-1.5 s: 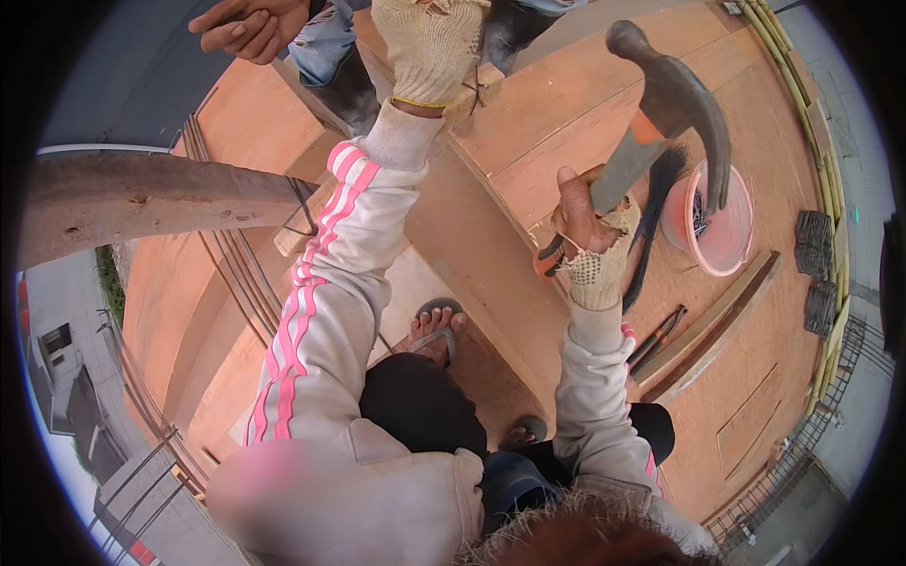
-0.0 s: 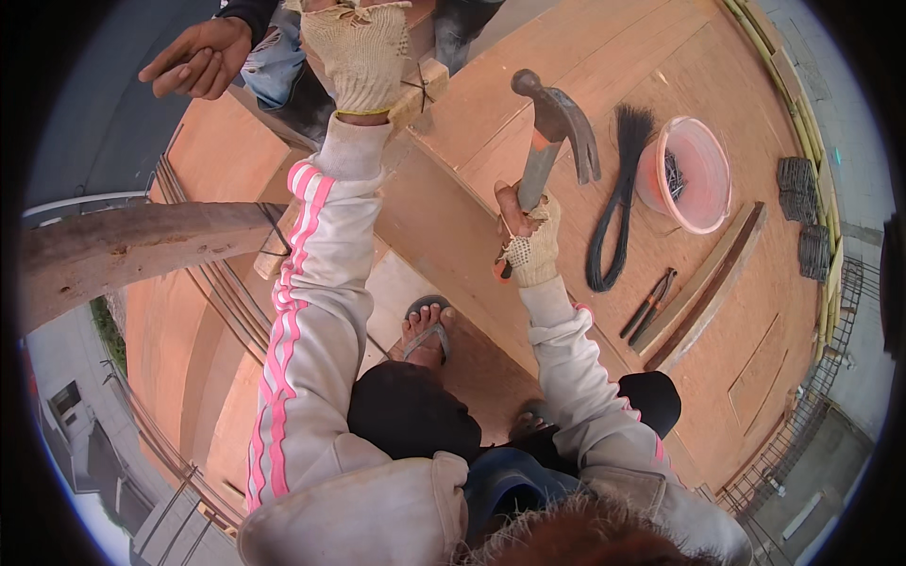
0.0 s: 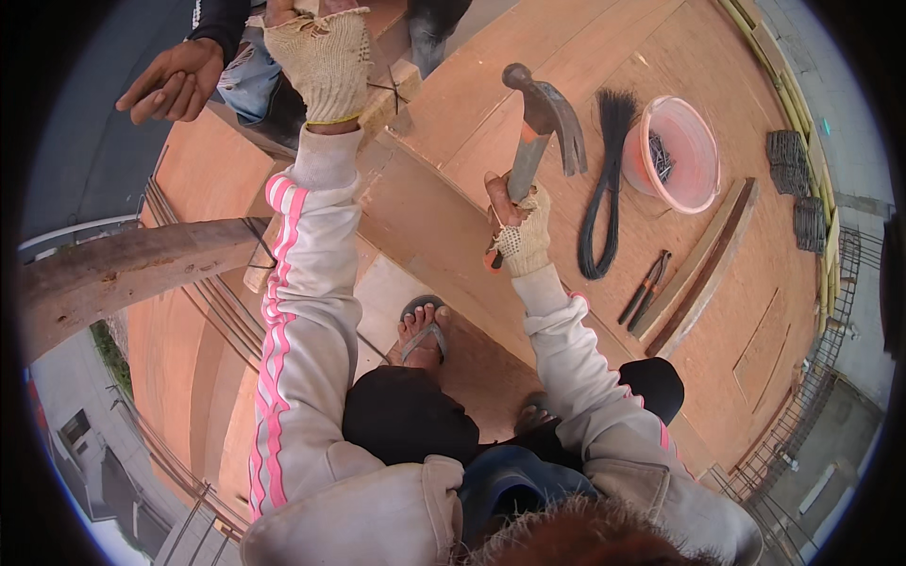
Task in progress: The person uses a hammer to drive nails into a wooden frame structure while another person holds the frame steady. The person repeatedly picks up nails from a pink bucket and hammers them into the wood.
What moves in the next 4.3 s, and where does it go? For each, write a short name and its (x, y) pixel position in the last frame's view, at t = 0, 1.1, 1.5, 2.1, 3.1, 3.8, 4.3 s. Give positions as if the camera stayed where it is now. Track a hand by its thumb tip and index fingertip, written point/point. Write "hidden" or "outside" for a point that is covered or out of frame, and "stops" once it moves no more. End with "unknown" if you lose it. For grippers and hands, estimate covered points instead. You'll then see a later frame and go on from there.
claw hammer with orange and grey handle: (525, 163) (551, 194) stops
steel nail: hidden hidden hidden hidden (662, 144) (664, 125) (521, 269)
left hand: outside (403, 294)/(399, 289) (397, 295)/(393, 290) (397, 305)/(393, 299) (409, 263)/(412, 260) (369, 280)/(375, 280) (503, 277)/(506, 273)
right hand: (480, 179)/(491, 194) (654, 145)/(651, 138) (632, 136)/(633, 134) (646, 127)/(647, 124) (666, 144)/(663, 136) (678, 117)/(675, 115) (538, 237)/(534, 241)

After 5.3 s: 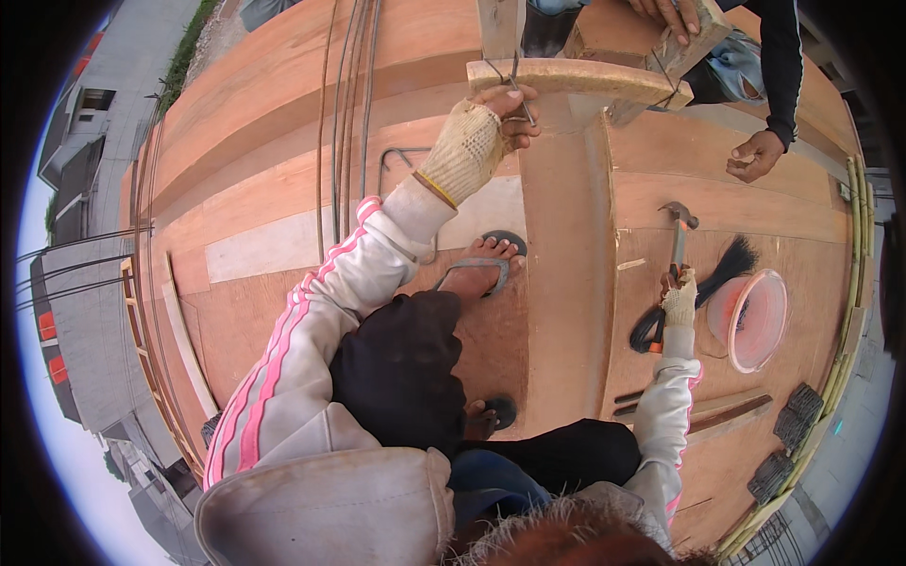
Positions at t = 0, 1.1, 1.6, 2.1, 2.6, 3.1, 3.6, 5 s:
claw hammer with orange and grey handle: (677, 258) (636, 248) (578, 198) (585, 225) (592, 231) (632, 309) (569, 218) (691, 327)
steel nail: (527, 110) (533, 100) (530, 97) (527, 93) (521, 86) (521, 86) (521, 86) hidden
left hand: (517, 93)/(531, 98) (517, 89)/(531, 95) (512, 86)/(526, 90) (513, 82)/(526, 85) (463, 77)/(483, 86) (443, 18)/(489, 21) (446, 9)/(489, 30) (459, 8)/(493, 27)
right hand: (664, 274)/(672, 269) (582, 242)/(587, 258) (555, 211)/(567, 221) (544, 221)/(556, 221) (550, 207)/(559, 224) (567, 225)/(569, 231) (532, 196)/(543, 206) (622, 214)/(608, 233)

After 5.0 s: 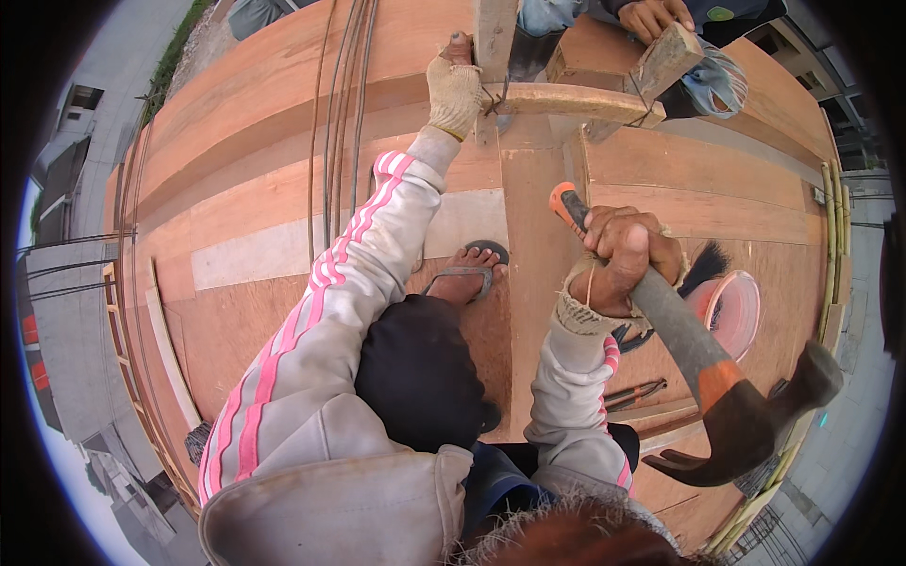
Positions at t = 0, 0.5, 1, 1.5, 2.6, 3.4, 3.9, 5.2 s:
claw hammer with orange and grey handle: (668, 314) (600, 294) (537, 191) (596, 208) (560, 173) (546, 190) (667, 210) (563, 236)
right hand: (605, 218)/(592, 236) (578, 230)/(565, 229) (541, 198)/(543, 209) (547, 200)/(547, 205) (545, 187)/(547, 192) (533, 194)/(536, 198) (596, 169)/(595, 191) (592, 219)/(591, 207)

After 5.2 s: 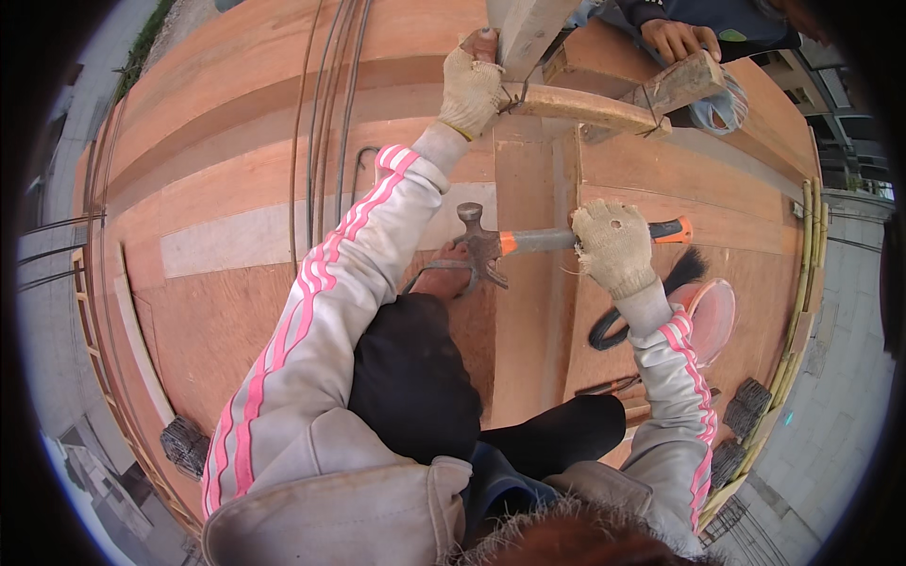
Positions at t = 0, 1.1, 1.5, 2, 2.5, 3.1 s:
claw hammer with orange and grey handle: (559, 239) (530, 197) (544, 206) (639, 285) (572, 211) (578, 250)
left hand: (488, 29)/(509, 43) (482, 28)/(497, 62) (483, 24)/(502, 57) (473, 21)/(497, 46) (477, 17)/(503, 39) (470, 26)/(493, 47)
right hand: (589, 225)/(589, 213) (528, 198)/(537, 205) (536, 203)/(545, 209) (579, 205)/(575, 221) (563, 207)/(561, 213) (529, 209)/(536, 213)

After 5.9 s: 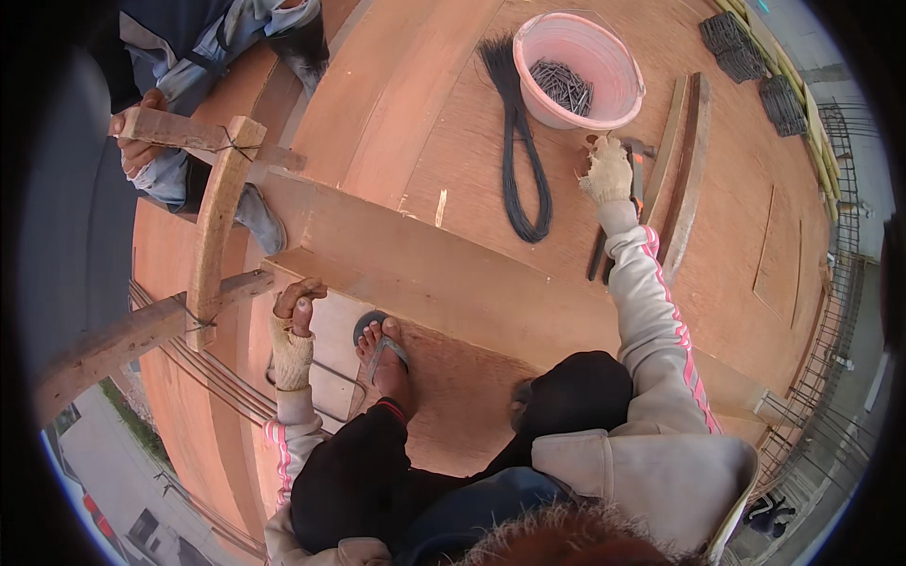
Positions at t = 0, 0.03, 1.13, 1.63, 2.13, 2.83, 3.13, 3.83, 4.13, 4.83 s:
light wooden slat: (667, 153) (667, 153) (667, 153) (667, 153) (667, 153) (656, 176) (647, 171) (696, 176) (734, 175) (467, 200)
dark weathered wooden plank: (689, 173) (689, 173) (703, 179) (710, 184) (699, 189) (696, 209) stops
bunch of long steel rebar rods: (219, 385) (219, 385) (219, 385) (219, 385) (219, 385) (219, 385) (219, 385) (219, 385) (320, 416) (323, 412)
left hand: (304, 298)/(315, 286) (314, 297)/(323, 285) outside/(353, 467) (205, 452)/(193, 370) (146, 137)/(130, 145) (89, 235)/(78, 215) unknown
right hand: (578, 160)/(592, 142) (567, 166)/(581, 149) (645, 253)/(657, 255) (651, 238)/(660, 244) (653, 241)/(666, 243) (653, 210)/(660, 195) (636, 194)/(637, 189) (671, 205)/(676, 201) (706, 186)/(712, 179) (609, 238)/(597, 208)

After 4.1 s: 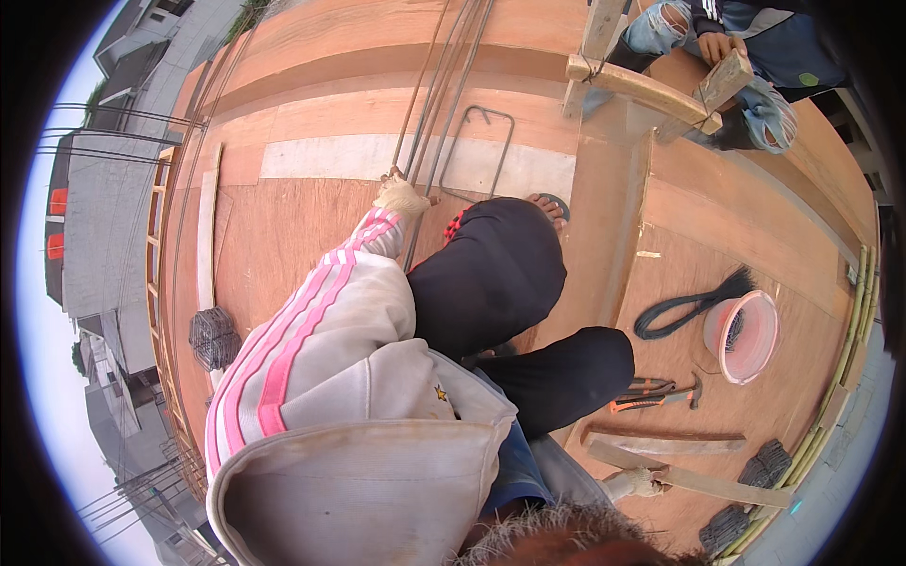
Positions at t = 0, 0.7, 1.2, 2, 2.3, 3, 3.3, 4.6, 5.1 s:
light wooden slat: (687, 477) (672, 276) (598, 225) (553, 169) (551, 95) (555, 38) (545, 53) (519, 70) (428, 8)
bunch of long steel rebar rods: (422, 156) (417, 157) (375, 146) (371, 87) stops
left hand: (429, 202)/(389, 168) (416, 193)/(402, 176) (373, 186)/(367, 169) (408, 141)/(395, 107) (464, 130)/(468, 103) (501, 62)/(503, 46) (503, 66)/(509, 50) (508, 75)/(502, 60) outside
right hand: (669, 460)/(673, 464) (654, 380)/(673, 365) (639, 315)/(655, 290) (581, 184)/(580, 161) (503, 111)/(503, 85) outside outside (703, 55)/(716, 66) (651, 26)/(685, 42)

